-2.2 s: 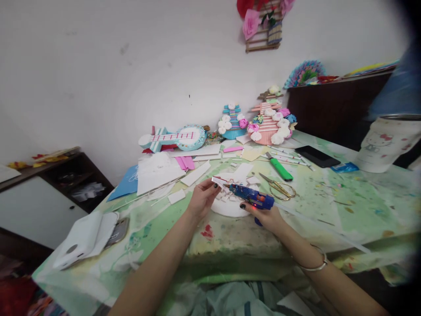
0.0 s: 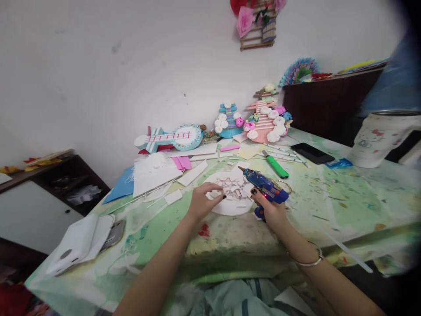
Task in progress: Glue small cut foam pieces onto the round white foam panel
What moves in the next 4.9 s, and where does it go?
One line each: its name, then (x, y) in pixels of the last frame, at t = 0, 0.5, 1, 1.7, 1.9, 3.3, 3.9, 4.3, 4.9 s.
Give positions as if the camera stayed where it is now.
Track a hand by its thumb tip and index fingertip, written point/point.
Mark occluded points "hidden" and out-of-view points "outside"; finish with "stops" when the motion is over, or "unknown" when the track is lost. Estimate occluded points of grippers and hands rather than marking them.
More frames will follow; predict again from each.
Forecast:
blue hot glue gun: (266, 187) (267, 187) (267, 187) (272, 184) (275, 183) hidden (245, 177) (241, 181) (246, 178)
round white foam panel: (231, 192) (231, 192) (231, 192) (231, 192) (231, 192) (231, 192) (231, 192) (231, 192) (224, 185)
left hand: (224, 195)/(224, 190) (226, 200)/(230, 196) (226, 200)/(229, 203) (240, 206)/(235, 203) (250, 208)/(241, 205) (233, 213)/(237, 208) (231, 209)/(234, 203) (231, 210)/(234, 206) (224, 208)/(227, 204)

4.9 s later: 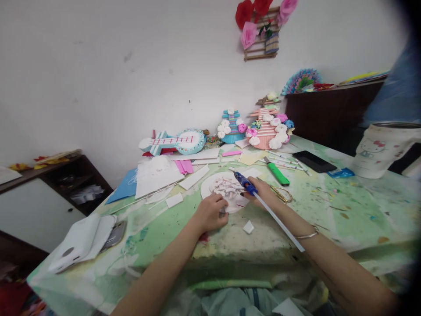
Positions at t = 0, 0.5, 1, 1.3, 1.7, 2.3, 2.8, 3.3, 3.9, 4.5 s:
blue hot glue gun: (246, 184) (251, 178) (250, 178) (250, 178) (247, 180) (258, 176) (253, 164) (251, 166) (251, 163) (241, 176)
small white foam piece: hidden hidden hidden hidden hidden hidden (233, 199) (226, 200) (215, 187) (217, 182)
left hand: (224, 214)/(227, 209) (217, 210)/(222, 203) (233, 213)/(239, 210) (231, 208)/(238, 206) (227, 194)/(231, 192) (230, 186)/(232, 185) (225, 201)/(225, 200) (218, 209)/(221, 208) (215, 190)/(214, 188) (218, 184)/(217, 181)

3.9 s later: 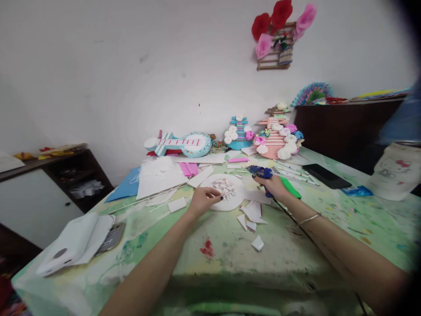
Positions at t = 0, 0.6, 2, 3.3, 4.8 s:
blue hot glue gun: (261, 173) (252, 186) (255, 185) (273, 177) (271, 177)
left hand: (222, 198)/(222, 196) (227, 192)/(225, 188) (225, 191)/(224, 189) (231, 198)/(233, 202) (255, 226)/(254, 224)
right hand: (255, 179)/(257, 181) (246, 193)/(252, 201) (249, 193)/(254, 198) (266, 181)/(265, 183) (264, 182)/(263, 184)

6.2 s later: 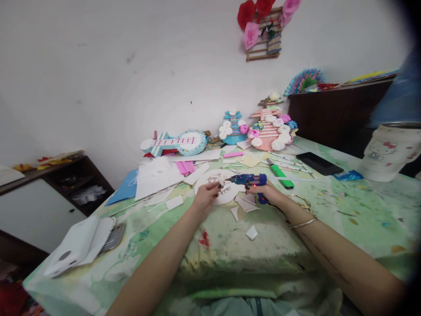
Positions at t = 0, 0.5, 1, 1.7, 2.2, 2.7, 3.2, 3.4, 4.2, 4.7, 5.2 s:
blue hot glue gun: (251, 181) (256, 174) stops
small white foam rectangle: (222, 184) (208, 185) (210, 188) hidden hidden hidden hidden hidden hidden hidden hidden
left hand: (224, 186)/(223, 183) (206, 186)/(209, 183) (207, 189)/(209, 191) (206, 191)/(213, 192) (211, 191)/(213, 185) (220, 190)/(216, 190) (222, 193)/(218, 191) (222, 195)/(219, 190) (221, 195)/(218, 190) (215, 191)/(218, 190) (238, 217)/(238, 207)
right hand: (246, 189)/(247, 191) (251, 181)/(251, 184) stops

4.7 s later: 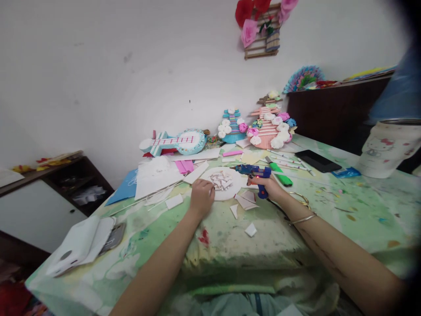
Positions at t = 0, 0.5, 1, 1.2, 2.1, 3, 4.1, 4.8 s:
blue hot glue gun: (255, 172) (254, 172) (250, 179) (248, 180) (246, 184) (247, 182) (273, 164) (272, 164)
small white foam triangle: (234, 210) (234, 207) (224, 185) (224, 185) (224, 188) (224, 187) hidden hidden
left hand: (215, 189)/(218, 188) (237, 215)/(238, 205) (224, 190)/(221, 183) (222, 187)/(220, 182) (221, 186)/(220, 185) (219, 187)/(218, 185) (227, 176)/(228, 179) (226, 179)/(228, 181)
right hand: (250, 180)/(249, 182) (249, 179)/(250, 182) (247, 188)/(248, 190) (246, 190)/(247, 192) (243, 193)/(247, 194) (242, 191)/(243, 190) (262, 165)/(262, 168) (261, 166)/(261, 168)

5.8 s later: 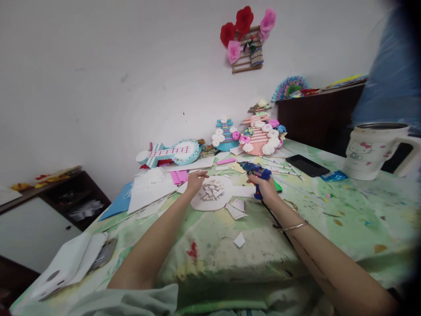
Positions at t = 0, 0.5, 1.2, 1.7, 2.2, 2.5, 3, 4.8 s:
blue hot glue gun: (257, 171) (256, 172) (257, 172) (256, 173) (249, 176) (238, 176) (238, 179) (246, 181)
round white foam panel: (212, 192) (212, 192) (212, 192) (224, 201) stops
small white foam square: (239, 240) (239, 240) (239, 240) (239, 240) (237, 236) (232, 228) (206, 190) (208, 190)
left hand: (202, 179)/(209, 173) (196, 183)/(197, 183) (201, 185)/(198, 183) (211, 196)/(208, 195) (244, 245)/(238, 237) (236, 236)/(233, 228) (206, 189)/(209, 190) (209, 190)/(208, 189)
right hand: (248, 174)/(249, 178) (247, 175)/(248, 178) (248, 175)/(249, 176) (247, 177)/(247, 178) (241, 180)/(243, 183) (234, 181)/(236, 184) (231, 184)/(231, 184) (235, 188)/(238, 187)

